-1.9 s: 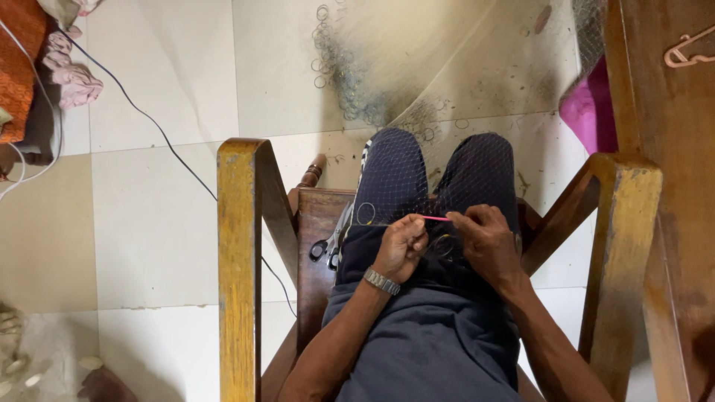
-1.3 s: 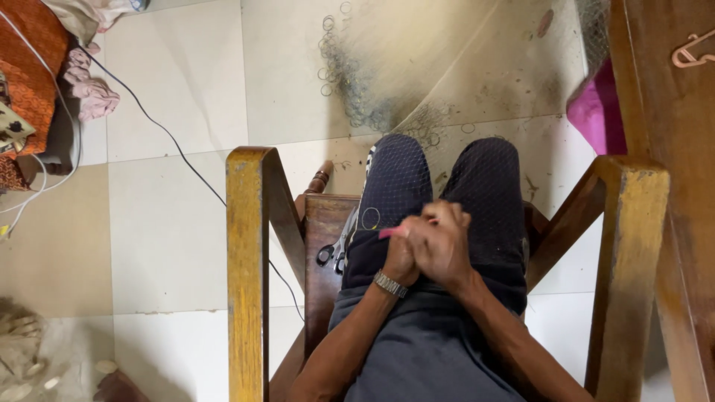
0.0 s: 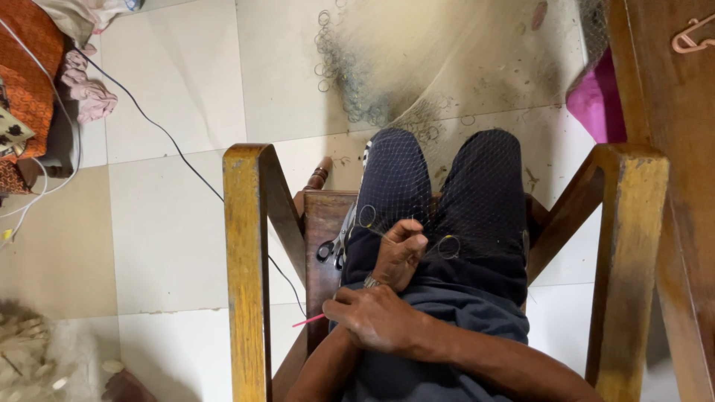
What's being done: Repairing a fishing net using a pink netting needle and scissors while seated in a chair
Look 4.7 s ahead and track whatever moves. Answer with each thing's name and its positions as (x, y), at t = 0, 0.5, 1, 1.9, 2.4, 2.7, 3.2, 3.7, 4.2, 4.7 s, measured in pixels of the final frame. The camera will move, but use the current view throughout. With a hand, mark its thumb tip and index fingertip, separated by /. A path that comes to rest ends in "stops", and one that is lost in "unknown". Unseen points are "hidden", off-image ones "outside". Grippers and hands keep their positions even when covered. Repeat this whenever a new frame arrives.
pink netting needle: (322, 316) (447, 205) (445, 222) (449, 219) (450, 219) (447, 219) (429, 214) (349, 322) (406, 251) (455, 218)
left hand: (424, 239)/(418, 229) (420, 216)/(424, 222) (413, 208)/(423, 220) (413, 207)/(423, 222) (414, 207)/(426, 223) (413, 206)/(425, 224) (416, 209)/(425, 223) (416, 226)/(421, 221) (423, 233)/(427, 225) (422, 232)/(425, 227)
right hand: (353, 319)/(341, 314) (457, 206)/(453, 206) (453, 222)/(453, 221) (458, 220)/(457, 218) (458, 223)/(455, 219) (453, 224)/(450, 220) (436, 218)/(433, 209) (366, 309)/(358, 303) (421, 248)/(406, 245) (467, 213)/(461, 218)

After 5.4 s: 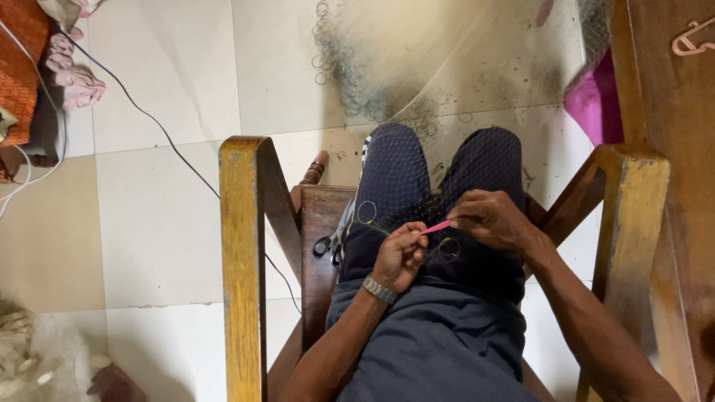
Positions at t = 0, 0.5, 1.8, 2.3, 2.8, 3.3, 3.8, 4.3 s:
pink netting needle: (444, 224) (406, 225) (343, 286) (332, 285) (320, 277) (321, 277) (319, 280) (321, 283)
left hand: (418, 233)/(422, 227) (422, 239)/(418, 233) (422, 238)/(428, 230) (426, 242)/(431, 231) (412, 255)/(416, 243) (432, 249)/(432, 237) stops
right hand: (447, 223)/(445, 222) (411, 238)/(407, 219) (354, 279)/(346, 270) (371, 238)/(389, 225) (336, 271)/(331, 270) (334, 271)/(329, 269) (331, 273)/(331, 275) (335, 273)/(335, 274)

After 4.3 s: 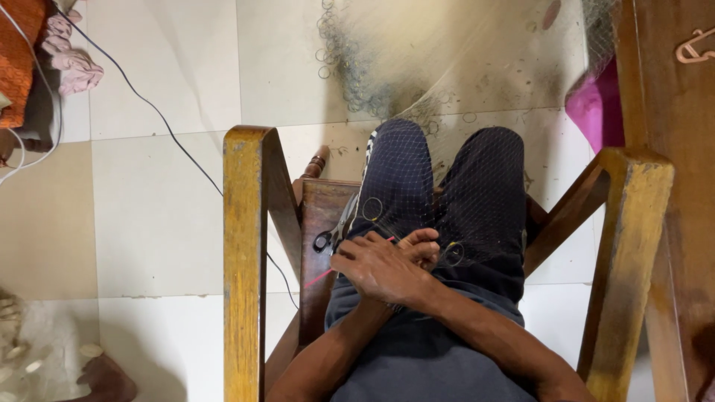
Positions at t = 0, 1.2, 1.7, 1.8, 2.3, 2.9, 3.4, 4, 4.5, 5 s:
pink netting needle: (326, 274) (435, 186) (429, 220) (428, 217) (422, 223) (361, 221) (454, 216) (454, 220) (420, 214) (370, 306)
fine mesh fishing net: (431, 176) (431, 169) (430, 173) (429, 172) (429, 173) (438, 161) (431, 173) stops
left hand: (436, 248)/(435, 235) (435, 232)/(434, 230) (435, 233)/(434, 232) (433, 233)/(432, 232) (432, 232)/(430, 233) (429, 238)/(426, 231) (433, 229)/(432, 226) stops
right hand: (340, 264)/(340, 265) (435, 202)/(436, 197) (433, 227)/(447, 223) (430, 223)/(445, 220) (430, 226)/(440, 219) (387, 207)/(368, 204) (471, 212)/(459, 214) (474, 220)/(463, 218) (424, 226)/(426, 209) (384, 295)/(372, 290)

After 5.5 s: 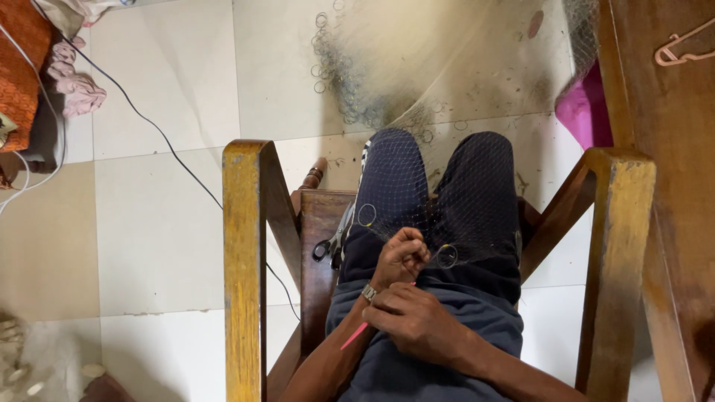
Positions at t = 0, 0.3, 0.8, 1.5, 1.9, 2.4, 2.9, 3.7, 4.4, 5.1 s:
pink netting needle: (362, 327) (364, 328) (491, 148) (346, 222) (354, 288) (453, 218) (448, 218) (370, 234) (441, 119) (330, 268)
left hand: (418, 240)/(419, 237) (417, 241)/(416, 237) (419, 239)/(416, 235) (412, 239)/(417, 231) (420, 234)/(421, 225) (421, 221)/(421, 221) (420, 222)/(421, 222) (417, 231)/(415, 228) (424, 232)/(425, 222) (411, 234)/(405, 231)
right hand: (378, 313)/(364, 314) (379, 313)/(368, 313) (488, 142)/(485, 141) (366, 229)/(349, 221) (374, 281)/(353, 272) (464, 219)/(462, 218) (456, 215)/(454, 216) (386, 230)/(374, 225) (439, 129)/(436, 127) (364, 248)/(357, 231)

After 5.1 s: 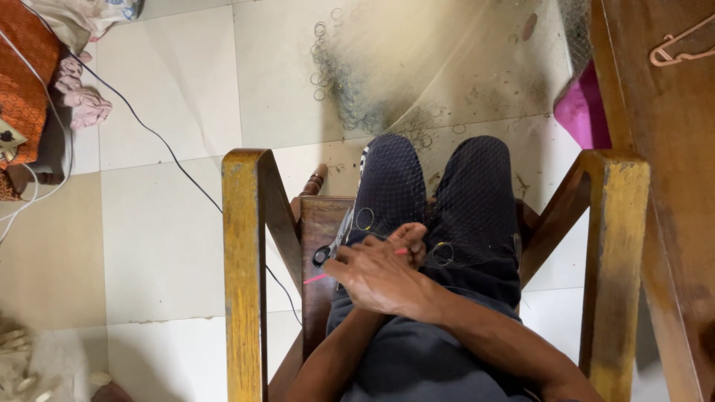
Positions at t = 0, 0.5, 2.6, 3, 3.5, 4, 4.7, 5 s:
pink netting needle: (328, 274) (446, 224) (351, 294) (342, 322) (498, 208) (484, 203) (392, 243) (366, 235)
black-handled scissors: (335, 243) (335, 243) (335, 243) (335, 243) (335, 243) (330, 243) (393, 261) (377, 249)
left hand: (410, 238)/(404, 236) (419, 220)/(425, 226) (413, 224)/(424, 227) (409, 225)/(417, 228) (322, 241)/(318, 228) (331, 258)/(319, 254) (414, 250)/(419, 243) (381, 226)/(397, 228)
right hand: (362, 253)/(355, 236) (454, 226)/(450, 224) (368, 288)/(357, 281) (351, 313)/(345, 312) (499, 212)/(494, 211) (483, 210)/(484, 205) (409, 243)/(398, 239) (413, 262)/(406, 252)

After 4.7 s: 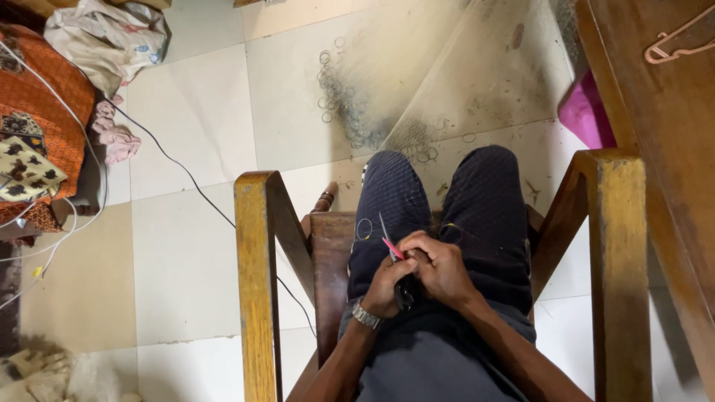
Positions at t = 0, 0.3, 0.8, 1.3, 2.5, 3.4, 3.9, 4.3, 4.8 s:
pink netting needle: (395, 250) (372, 244) (365, 234) (357, 229) (376, 282) (337, 246) (333, 253) (384, 281) (377, 255)
black-handled scissors: (398, 268) (383, 258) (411, 281) (437, 260) (374, 272) (334, 239) (342, 246) (338, 260) (338, 260)
left hand: (417, 257)/(422, 250) (385, 236)/(401, 237) (379, 226)/(382, 218) (367, 218)/(384, 225) (394, 266)/(390, 265) (345, 242)/(327, 247) (335, 242)/(339, 239) (406, 267)/(413, 262) (409, 260)/(413, 259)
right hand: (410, 249)/(399, 246) (415, 267)/(408, 258) (432, 300)/(409, 276) (447, 277)/(425, 274) (393, 308)/(387, 287) (543, 241)/(547, 221) (464, 242)/(474, 230) (464, 260)/(463, 246) unknown

